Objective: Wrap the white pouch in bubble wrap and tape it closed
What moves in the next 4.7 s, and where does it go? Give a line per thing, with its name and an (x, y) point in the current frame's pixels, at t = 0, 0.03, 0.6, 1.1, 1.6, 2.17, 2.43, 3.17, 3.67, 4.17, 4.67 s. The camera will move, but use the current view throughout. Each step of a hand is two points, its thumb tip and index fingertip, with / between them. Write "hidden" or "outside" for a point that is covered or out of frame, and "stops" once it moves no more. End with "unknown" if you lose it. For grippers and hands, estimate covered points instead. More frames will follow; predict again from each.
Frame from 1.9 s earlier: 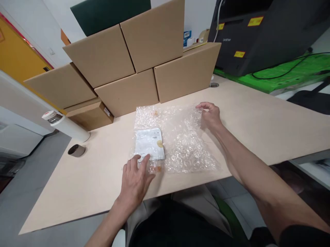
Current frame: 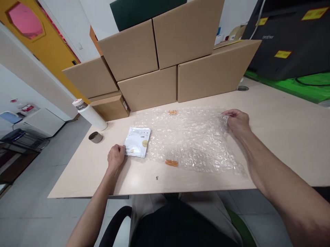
white pouch with yellow dots: (138, 142) (138, 142) (139, 151) (137, 155) (167, 143) (170, 133) (188, 120) (197, 133) (177, 135) (179, 134) (181, 135)
clear bubble wrap sheet: (183, 139) (183, 139) (175, 141) (168, 140) (174, 132) (183, 128) (190, 119) (194, 131) (180, 140) (181, 137) (182, 137)
left hand: (124, 146)/(123, 151) (124, 146)/(123, 151) (127, 157)/(123, 158) (130, 159)/(131, 160) (177, 154)/(173, 147) (168, 141)/(161, 129) (208, 133)/(202, 122) (199, 136)/(199, 128) (166, 127)/(167, 130) (168, 126)/(167, 119) (179, 139)/(171, 122)
right hand: (226, 119)/(223, 114) (226, 118)/(223, 114) (193, 121)/(187, 118) (143, 152)/(141, 155) (178, 134)/(173, 132) (177, 127)/(171, 135) (199, 123)/(195, 126) unknown

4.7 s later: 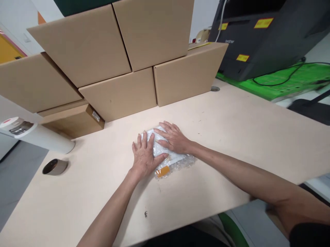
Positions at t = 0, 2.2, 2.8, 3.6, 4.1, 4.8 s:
white pouch with yellow dots: (166, 148) hidden (137, 164) (141, 164) (116, 171) (112, 169)
clear bubble wrap sheet: (168, 151) (158, 154) (163, 146) (154, 154) (158, 152) (155, 148)
right hand: (158, 142)/(154, 130) (169, 153)/(167, 150) (182, 132)/(184, 134) (177, 138)/(183, 138) (183, 136)/(189, 130) (178, 130)/(176, 127)

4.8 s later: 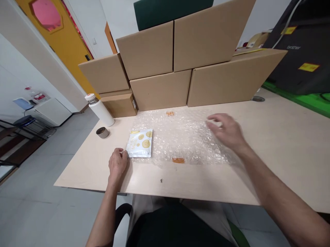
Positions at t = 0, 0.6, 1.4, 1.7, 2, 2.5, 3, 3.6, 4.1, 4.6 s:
white pouch with yellow dots: (140, 143) (147, 138) (166, 137) (199, 125) (200, 133) (202, 145) (185, 139) (189, 140) (186, 141) (191, 138)
clear bubble wrap sheet: (178, 137) (177, 134) (183, 132) (202, 124) (200, 128) (200, 142) (187, 145) (190, 145) (187, 144) (191, 140)
left hand: (125, 151)/(123, 150) (140, 139)/(142, 138) (159, 139)/(152, 133) (204, 135)/(200, 125) (218, 145)/(215, 139) (191, 129)/(189, 120) (173, 130)/(168, 126) (183, 143)/(176, 126) (183, 145)/(179, 127) (190, 156)/(188, 134)
right hand: (205, 123)/(204, 121) (152, 139)/(146, 142) (171, 133)/(170, 142) (200, 124)/(192, 132) (222, 126)/(219, 126) (201, 133)/(200, 130) (188, 127)/(192, 127) (184, 135)/(184, 123) (185, 134)/(184, 124) (210, 119)/(205, 123)

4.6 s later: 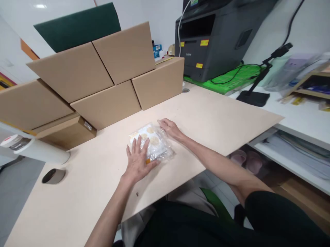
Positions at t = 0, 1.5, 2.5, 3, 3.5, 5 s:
white pouch with yellow dots: (151, 143) (137, 152) (140, 152) (110, 160) (109, 161) (129, 156)
clear bubble wrap sheet: (152, 145) (148, 137) (152, 142) (152, 140) hidden (143, 143)
left hand: (155, 159)/(148, 140) (108, 172)/(109, 172) (128, 159)/(128, 166) (96, 169)/(96, 175) (96, 170)/(95, 174) (117, 160)/(114, 157)
right hand: (158, 122)/(158, 125) (165, 128)/(166, 126) (168, 123)/(175, 124) (171, 127)/(177, 128) unknown

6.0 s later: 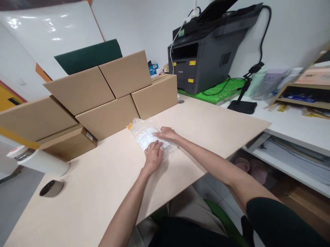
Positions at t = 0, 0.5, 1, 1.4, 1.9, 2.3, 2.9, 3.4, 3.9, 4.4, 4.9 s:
white pouch with yellow dots: (151, 140) (159, 167) (146, 151) (147, 153) (148, 154) (147, 151) (144, 152) (109, 180) (117, 175) (129, 171) (118, 172)
clear bubble wrap sheet: (150, 137) (161, 170) (149, 155) (151, 157) (151, 158) (150, 155) (148, 155) (109, 167) (113, 162) (147, 150) (161, 156)
left hand: (162, 148)/(163, 143) (120, 153)/(138, 150) (133, 152)/(126, 146) (142, 166)/(133, 148) unknown
right hand: (153, 136)/(160, 134) (158, 154)/(154, 151) (146, 143)/(146, 133) (152, 158)/(146, 137) (155, 161)/(146, 138) (155, 136)/(155, 128) (154, 145)/(152, 145) (152, 152)/(151, 151) (123, 185)/(121, 176) (169, 138)/(167, 137) (193, 142)/(191, 140)

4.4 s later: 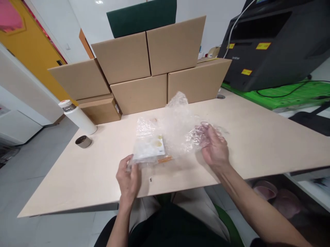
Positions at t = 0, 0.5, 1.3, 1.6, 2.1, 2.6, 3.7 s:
white pouch with yellow dots: (149, 148) (138, 146) (145, 150) (149, 147) (140, 140) (141, 139) (138, 147)
clear bubble wrap sheet: (173, 134) (186, 145) (185, 145) (187, 145) (182, 144) (178, 144) (175, 142)
left hand: (135, 163)/(134, 157) (134, 168)/(136, 165) (126, 160)/(122, 160) (138, 164)/(134, 163) (141, 160)/(130, 144) (136, 159)/(134, 156) (122, 154)/(125, 158)
right hand: (208, 127)/(203, 126) (238, 140)/(233, 139) (243, 133)/(247, 121) (162, 144)/(162, 138) (152, 137)/(154, 138) (145, 135)/(145, 134) (142, 144)/(144, 141)

